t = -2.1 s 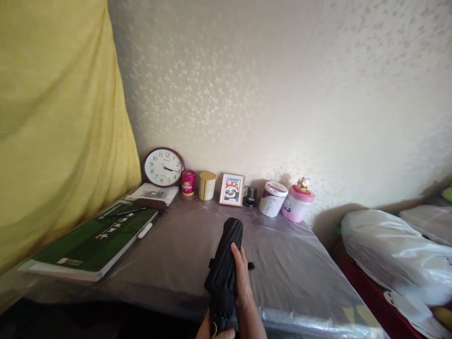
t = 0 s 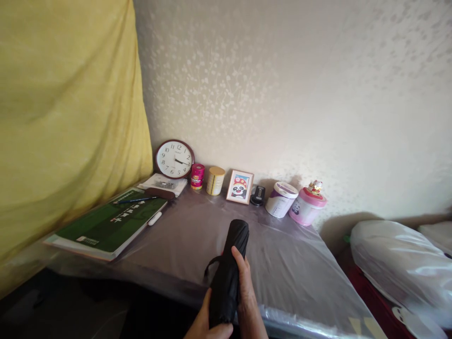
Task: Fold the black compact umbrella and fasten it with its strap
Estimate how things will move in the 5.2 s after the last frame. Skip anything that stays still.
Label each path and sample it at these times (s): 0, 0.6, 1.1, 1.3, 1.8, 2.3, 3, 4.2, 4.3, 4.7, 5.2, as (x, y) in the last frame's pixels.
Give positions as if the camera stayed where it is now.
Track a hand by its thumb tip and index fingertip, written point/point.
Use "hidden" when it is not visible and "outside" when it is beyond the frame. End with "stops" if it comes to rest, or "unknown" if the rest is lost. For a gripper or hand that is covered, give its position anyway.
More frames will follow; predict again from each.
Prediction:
black compact umbrella: (228, 275) (226, 274) (223, 272) (220, 271) (218, 262) (216, 263) (215, 266) (217, 267) (218, 267) (215, 265) (209, 257)
left hand: (230, 324)/(222, 284) (216, 325)/(216, 272) (220, 306)/(208, 267) (218, 281)/(212, 270) (207, 279)/(207, 254) (207, 280)/(207, 254) (207, 285)/(212, 261) (192, 302)/(204, 268) (192, 302)/(204, 268) (198, 281)/(193, 267) (177, 287)/(181, 253)
right hand: (235, 250)/(229, 249) (233, 250)/(230, 247) (228, 252)/(229, 245) (226, 251)/(228, 244) (224, 251)/(227, 240) (220, 251)/(219, 253) (214, 252)/(214, 254) (242, 261)/(235, 261) (247, 263)/(241, 261) (261, 264)/(256, 262) (262, 267)/(256, 264)

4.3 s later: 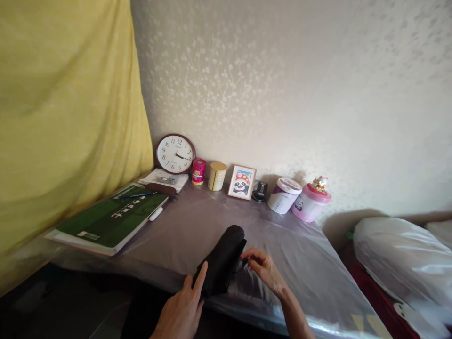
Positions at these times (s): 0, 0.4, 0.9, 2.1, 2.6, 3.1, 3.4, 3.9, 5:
black compact umbrella: (220, 264) (217, 261) (210, 253) (240, 246) (234, 246) (230, 246) (231, 250) (245, 262) (242, 266)
left hand: (194, 298)/(205, 265) (199, 277)/(194, 263) (179, 283)/(182, 250) (207, 276)/(195, 298) unknown
right hand: (249, 260)/(243, 258) (263, 260)/(258, 258) (264, 263)/(258, 260) unknown

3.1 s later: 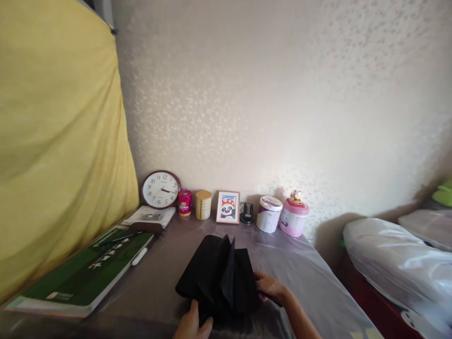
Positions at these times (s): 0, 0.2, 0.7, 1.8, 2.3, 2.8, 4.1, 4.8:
black compact umbrella: (218, 277) (219, 281) (233, 291) (231, 297) (232, 298) (229, 293) (234, 293) (229, 288)
left hand: (209, 317)/(207, 298) (205, 324)/(199, 302) outside/(212, 304) unknown
right hand: (251, 289)/(248, 291) (265, 292)/(264, 293) (276, 273)/(272, 274) (217, 262)/(216, 264) (215, 264)/(215, 266) (224, 278)/(218, 274) (262, 279)/(266, 279) (233, 254)/(233, 253)

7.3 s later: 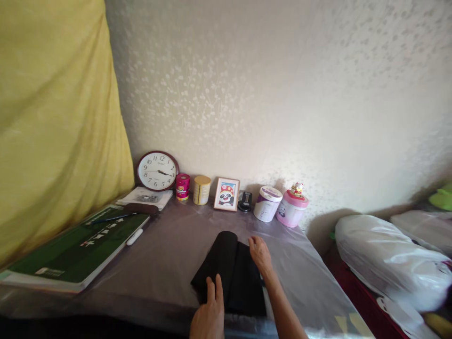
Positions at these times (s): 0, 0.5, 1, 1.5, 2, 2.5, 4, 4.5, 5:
left hand: (206, 318)/(220, 278) (204, 315)/(219, 278) (206, 315)/(219, 280) (208, 312)/(217, 280) (221, 315)/(230, 283) (210, 310)/(221, 281) (210, 305)/(213, 272) (208, 310)/(214, 274) (204, 319)/(216, 277)
right hand: (250, 241)/(246, 240) (254, 260)/(253, 263) (240, 241)/(238, 241) (219, 242)/(220, 239) (217, 248)/(214, 246) (215, 271)/(208, 271) (256, 252)/(252, 261) (250, 244)/(246, 250) (226, 235)/(224, 237)

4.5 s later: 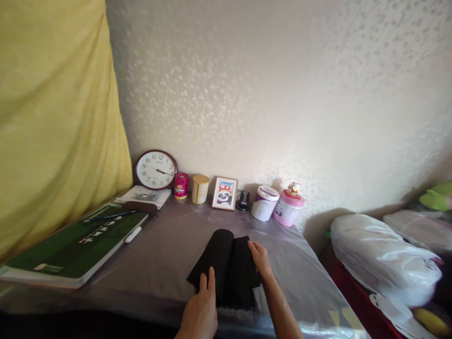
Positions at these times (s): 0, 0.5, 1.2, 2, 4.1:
black compact umbrella: (225, 268) (219, 267) (217, 268) (216, 263) (228, 264)
left hand: (205, 304)/(212, 269) (202, 312)/(214, 273) (214, 305)/(220, 275) (201, 301)/(215, 269) (206, 301)/(204, 268)
right hand: (247, 241)/(243, 247) (224, 233)/(222, 234) (212, 244)/(208, 250) (216, 242)/(210, 243) (241, 265)/(239, 261)

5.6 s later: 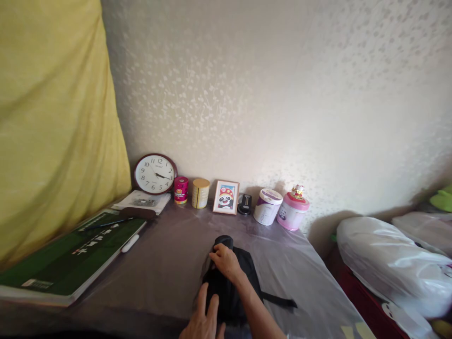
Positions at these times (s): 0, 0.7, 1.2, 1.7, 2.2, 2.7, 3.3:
left hand: (213, 325)/(218, 296) (208, 320)/(223, 284) (208, 327)/(221, 282) (210, 324)/(217, 279) (211, 323)/(217, 279) (210, 332)/(218, 285) (210, 321)/(212, 297)
right hand: (213, 254)/(212, 251) (217, 262)/(210, 262) (220, 237)/(215, 238) (257, 261)/(254, 265) (249, 255)/(247, 265) (223, 243)/(221, 244) (213, 254)/(210, 262)

